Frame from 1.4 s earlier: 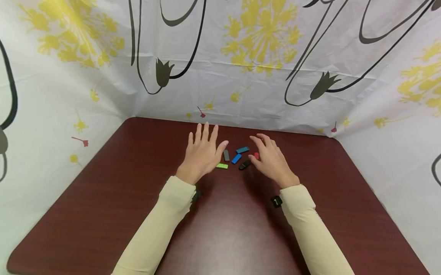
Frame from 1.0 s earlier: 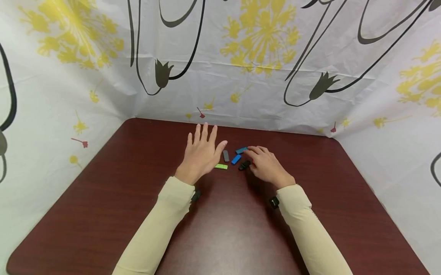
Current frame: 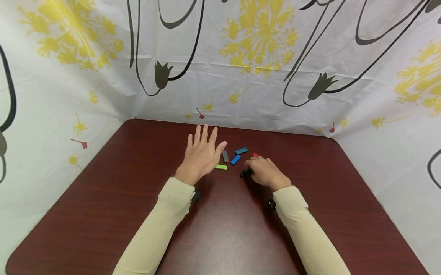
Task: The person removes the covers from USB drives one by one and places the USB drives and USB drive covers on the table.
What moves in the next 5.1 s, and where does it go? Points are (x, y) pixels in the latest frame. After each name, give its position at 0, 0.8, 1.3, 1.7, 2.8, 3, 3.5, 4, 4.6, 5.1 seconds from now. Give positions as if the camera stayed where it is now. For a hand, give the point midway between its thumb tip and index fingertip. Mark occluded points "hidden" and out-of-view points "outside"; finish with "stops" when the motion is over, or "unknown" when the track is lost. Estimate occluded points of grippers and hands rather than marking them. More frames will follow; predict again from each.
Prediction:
black USB drive: (248, 173) (254, 164) (252, 154) (248, 152) (245, 152) (245, 152) (245, 152) (254, 147) (258, 152) (262, 174)
black USB drive cover: (243, 176) (247, 162) (245, 153) (239, 151) (235, 151) (234, 151) (233, 151) (228, 146) stops
right hand: (252, 172) (258, 166) (256, 156) (251, 153) (245, 154) (245, 154) (246, 154) (257, 150) (263, 160) (269, 177)

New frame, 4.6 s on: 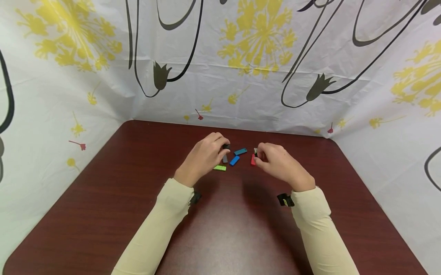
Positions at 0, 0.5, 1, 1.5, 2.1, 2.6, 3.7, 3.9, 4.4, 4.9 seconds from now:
black USB drive: (256, 153) (261, 174) (262, 186) (264, 198) stops
black USB drive cover: (226, 147) (226, 147) (226, 147) (227, 148) (228, 149) (242, 162) (255, 185) (256, 188) stops
right hand: (262, 160) (268, 178) (267, 190) (268, 197) (269, 190) (270, 160) (271, 145) stops

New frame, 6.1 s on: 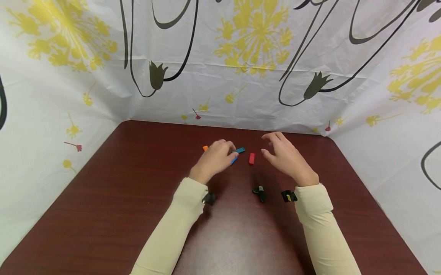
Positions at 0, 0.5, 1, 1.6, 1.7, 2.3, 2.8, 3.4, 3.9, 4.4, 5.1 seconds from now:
red USB drive: (252, 158) (252, 158) (251, 160) (252, 161) (252, 161) (254, 168) (254, 169) (254, 163) (252, 151) (248, 147) (247, 146)
red USB drive cover: hidden hidden hidden hidden hidden (251, 166) (251, 168) (249, 162) (245, 150) (239, 146) (238, 145)
left hand: (241, 154) (218, 141) (218, 141) (221, 143) (221, 143) (221, 144) (221, 143) (222, 139) (234, 140) (243, 147) (243, 147)
right hand: (267, 145) (260, 151) (254, 162) (255, 165) (256, 165) (262, 170) (261, 171) (260, 165) (256, 154) (252, 149) (250, 148)

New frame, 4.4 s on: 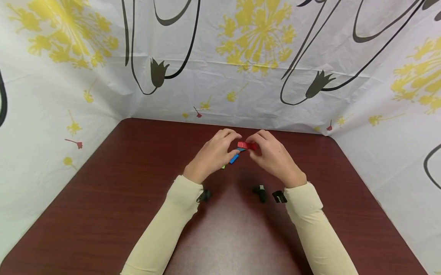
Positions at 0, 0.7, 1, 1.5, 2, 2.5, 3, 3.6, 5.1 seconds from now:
red USB drive: (249, 146) (248, 145) (248, 143) (249, 144) (249, 144) (249, 144) (249, 144) (256, 142) (248, 167)
red USB drive cover: (240, 144) (239, 144) (239, 143) (239, 142) (239, 143) (239, 142) (239, 143) (228, 137) (226, 134)
left hand: (244, 146) (244, 146) (245, 145) (245, 144) (245, 145) (245, 144) (245, 145) (237, 139) (234, 136)
right hand: (253, 148) (251, 146) (250, 146) (250, 146) (250, 147) (250, 146) (250, 146) (259, 143) (251, 173)

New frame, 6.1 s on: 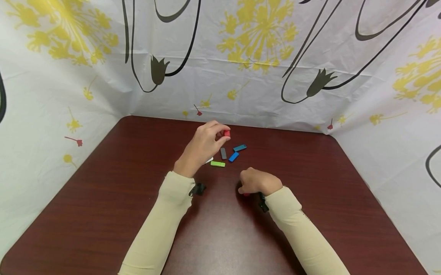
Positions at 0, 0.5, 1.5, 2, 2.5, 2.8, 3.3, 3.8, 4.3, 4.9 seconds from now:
red USB drive cover: (227, 133) (228, 134) (233, 142) (240, 164) (241, 175) (242, 183) stops
left hand: (235, 136) (236, 137) (240, 145) (245, 166) unknown
right hand: (248, 193) (249, 193) (260, 155) (267, 151) (268, 149) (268, 150) (269, 151) (269, 151) (268, 148) (261, 146)

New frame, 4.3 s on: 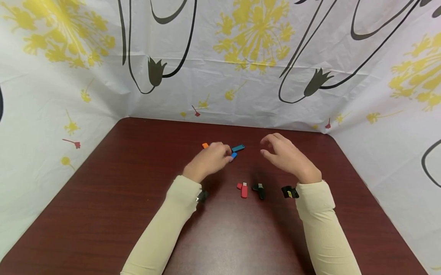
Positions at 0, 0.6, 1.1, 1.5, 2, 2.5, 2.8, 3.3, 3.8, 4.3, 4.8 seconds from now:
bright blue USB drive: (234, 156) (234, 156) (234, 156) (230, 158) (232, 160) (240, 167) (243, 169) (245, 173) (245, 164) (245, 152) (240, 149)
left hand: (236, 158) (220, 138) (220, 138) (221, 138) (222, 139) (222, 139) (222, 140) (222, 140) (224, 141) (231, 145) (240, 150)
right hand: (266, 148) (258, 146) (242, 145) (238, 155) (240, 160) (245, 164) (247, 168) (251, 174) (252, 166) (251, 155) (246, 150)

